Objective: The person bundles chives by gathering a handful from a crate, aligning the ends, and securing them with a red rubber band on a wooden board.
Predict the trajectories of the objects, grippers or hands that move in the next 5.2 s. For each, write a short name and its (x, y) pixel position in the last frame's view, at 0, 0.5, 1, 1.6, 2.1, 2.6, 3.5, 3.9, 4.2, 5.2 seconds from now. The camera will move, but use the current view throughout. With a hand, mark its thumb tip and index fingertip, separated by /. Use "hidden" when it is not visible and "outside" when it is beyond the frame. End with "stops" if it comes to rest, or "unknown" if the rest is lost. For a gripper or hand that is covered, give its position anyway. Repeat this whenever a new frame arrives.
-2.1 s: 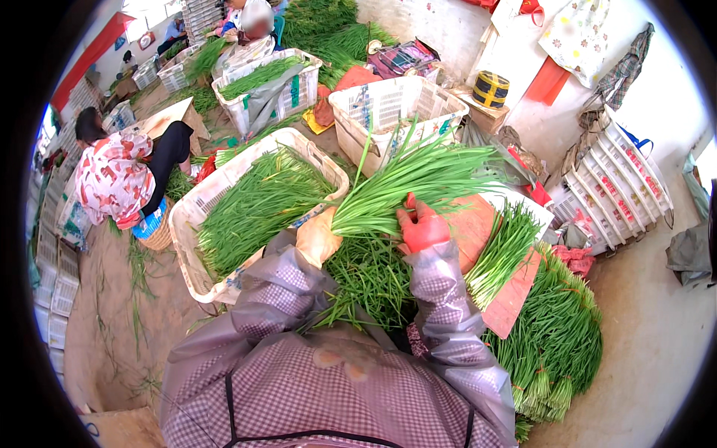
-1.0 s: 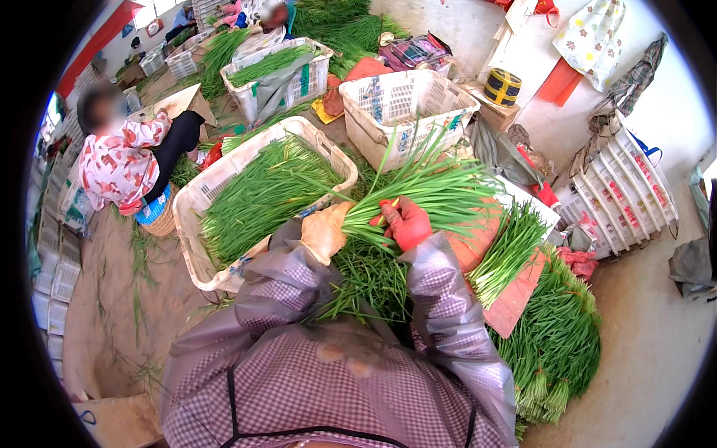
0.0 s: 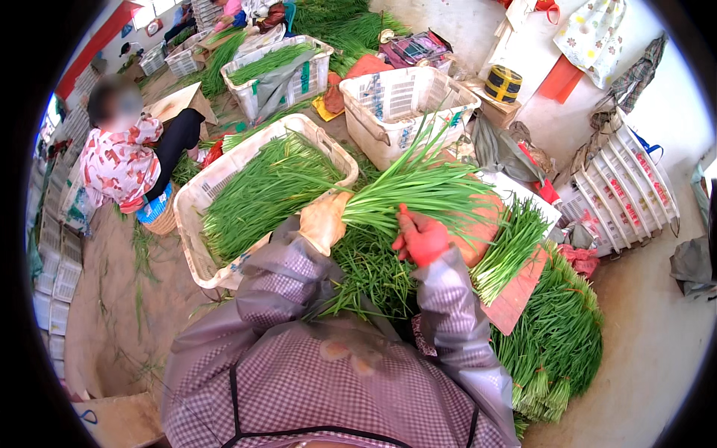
large bunch of chives: (406, 195) (407, 194) (394, 191) (410, 190) (417, 191) (412, 190) (405, 188) (429, 199) (436, 195) (469, 201)
left hand: (345, 215)/(351, 196) (346, 217)/(354, 196) (337, 219)/(338, 197) (359, 219)/(363, 213) (368, 234)/(374, 220) (362, 221)/(365, 211) (363, 231)/(369, 218) (368, 227)/(375, 209) (376, 230)/(383, 215) (364, 218)/(380, 219)
right hand: (399, 217)/(394, 218) (384, 211)/(384, 217) (487, 200)/(480, 206) (371, 226)/(365, 234) (353, 305)/(353, 295) (459, 187)/(462, 172) (472, 187)/(460, 188) (420, 222)/(401, 201) (430, 205)/(412, 192) (466, 211)/(452, 199)

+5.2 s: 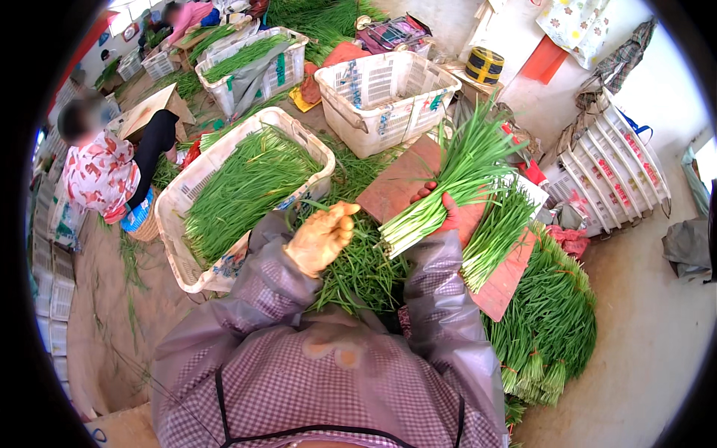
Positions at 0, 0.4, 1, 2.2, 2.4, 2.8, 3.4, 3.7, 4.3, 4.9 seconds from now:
large bunch of chives: (448, 187) (441, 168) (327, 187) (374, 198) (378, 204) (371, 207) (374, 214) stops
left hand: (337, 213)/(354, 212) (355, 225)/(356, 194) (338, 223)/(359, 209) (355, 275)/(384, 266) (358, 281)/(384, 274) (363, 281)/(386, 268) stops
right hand: (446, 197)/(430, 186) (432, 204)/(414, 188) (343, 217)/(371, 182) (371, 238)/(375, 214) (371, 245)/(376, 218) (404, 150)/(401, 115) (395, 169)/(369, 144) (387, 170)/(379, 130) (385, 170)/(371, 153) (396, 141)/(389, 134)

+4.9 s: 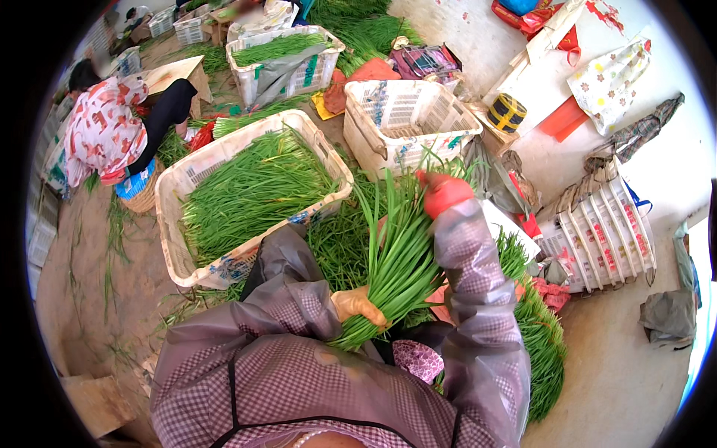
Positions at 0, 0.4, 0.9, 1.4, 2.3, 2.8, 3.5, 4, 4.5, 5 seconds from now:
large bunch of chives: (398, 255) (396, 245) (389, 242) (390, 243) (391, 243) (389, 243) (400, 248) (460, 258) (529, 294) (505, 290)
left hand: (383, 322)/(401, 312) (376, 314)/(389, 312) (369, 314)/(393, 303) (366, 313)/(391, 306) (365, 313)/(392, 304) (363, 314)/(390, 305) (378, 307)/(399, 301) (436, 280)/(442, 303) (427, 300)/(420, 307) (486, 296)/(471, 280)
right hand: (427, 185)/(422, 176) (473, 191)/(474, 174) (444, 220)/(431, 207) (455, 199)/(456, 180) (451, 218)/(442, 205) (479, 188)/(502, 160) (404, 280)/(390, 263) (468, 240)/(454, 224) (557, 279)/(552, 270) (512, 281)/(525, 278)

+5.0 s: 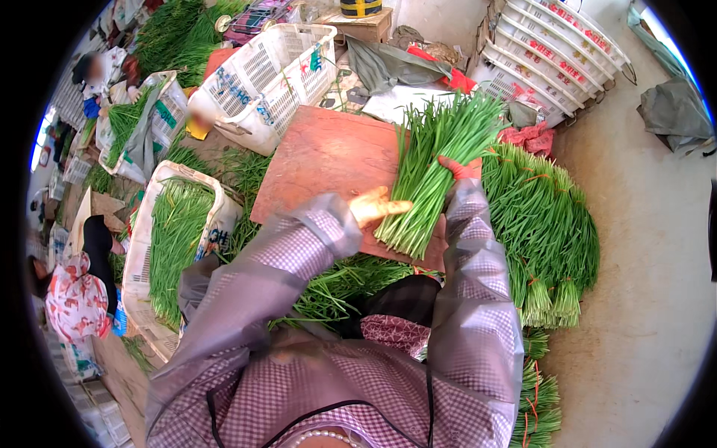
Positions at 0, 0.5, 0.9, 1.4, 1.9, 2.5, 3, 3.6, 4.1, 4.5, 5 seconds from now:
large bunch of chives: (439, 174) (431, 167) (427, 169) (375, 155) (378, 158) (379, 156) (378, 154) (388, 151) (366, 156) stops
small bunch of chives: (417, 151) (420, 166) hidden hidden hidden hidden hidden hidden hidden hidden hidden
left hand: (400, 205)/(387, 190) (421, 228)/(388, 185) (417, 226)/(386, 186) (366, 215)/(336, 179) (369, 216)/(336, 179) (372, 221)/(337, 179) (372, 218)/(342, 179) (375, 206)/(370, 185) (304, 199)/(304, 194) (309, 194)/(308, 194) (312, 185)/(316, 185)
right hand: (438, 159)/(459, 144) (456, 153)/(472, 149) (418, 221)/(415, 220) (367, 215)/(369, 203) (405, 198)/(405, 186) (365, 203)/(366, 205) (383, 193)/(374, 192) (344, 186)/(340, 182) (324, 195)/(324, 192) stops

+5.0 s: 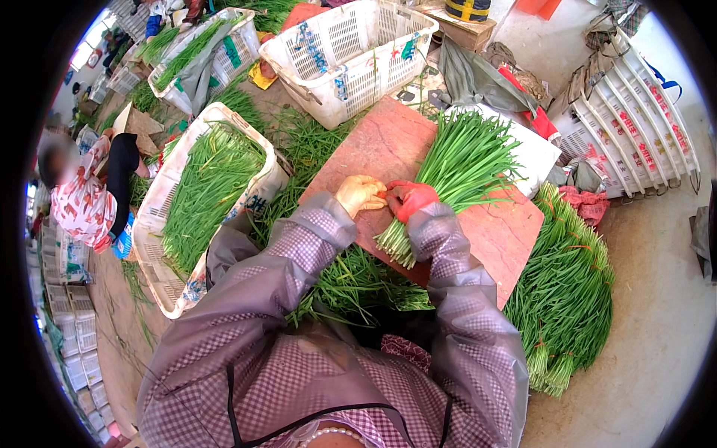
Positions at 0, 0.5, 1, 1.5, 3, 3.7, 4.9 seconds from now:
large bunch of chives: (450, 179) (450, 180) (454, 179) (447, 197) (436, 224) (428, 203) (331, 233)
red tie band: (387, 194) (393, 183) (410, 194) (387, 207) (371, 219) (388, 192) (296, 252)
left hand: (380, 188)/(383, 188) (386, 186)/(391, 180) (411, 206)/(409, 186) (362, 226)/(380, 179) (350, 238)/(366, 182) (343, 226)/(299, 161) (294, 320)/(289, 211)
right hand: (389, 200)/(389, 197) (394, 191)/(393, 184) (404, 180)/(398, 186) (395, 181)/(384, 181) (353, 273)/(347, 253) (417, 236)/(436, 194) (277, 227)/(304, 158)

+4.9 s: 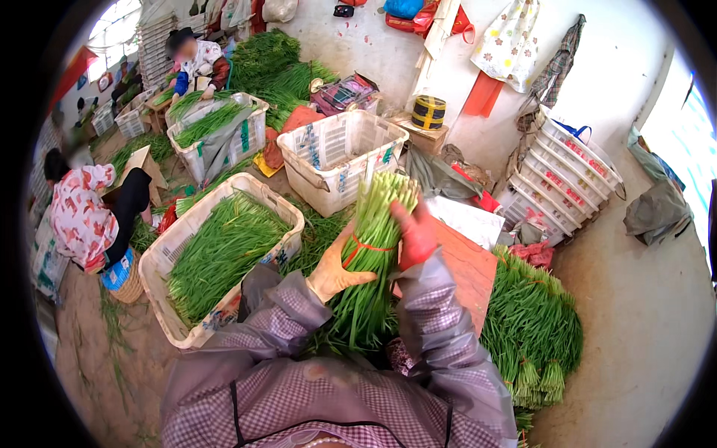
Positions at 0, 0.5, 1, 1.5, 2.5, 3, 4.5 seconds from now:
large bunch of chives: (372, 255) (391, 217) (491, 219) (543, 239) (574, 346) stops
red tie band: (370, 246) (371, 215) (491, 184) (591, 180) (571, 384) stops
red tie band: hidden hidden hidden hidden hidden (416, 386) (447, 260)
left hand: (375, 280)/(365, 225) (408, 263)/(403, 213) (471, 279)/(469, 239) (525, 286)/(520, 249) (372, 273)/(372, 259) (345, 286)/(345, 272) (293, 283)/(294, 265)
right hand: (390, 208)/(396, 186) (364, 277)/(384, 237) (458, 270)/(484, 242) (490, 279)/(505, 263) (454, 366)/(449, 367) (403, 392)/(403, 391) (390, 263)/(386, 259)

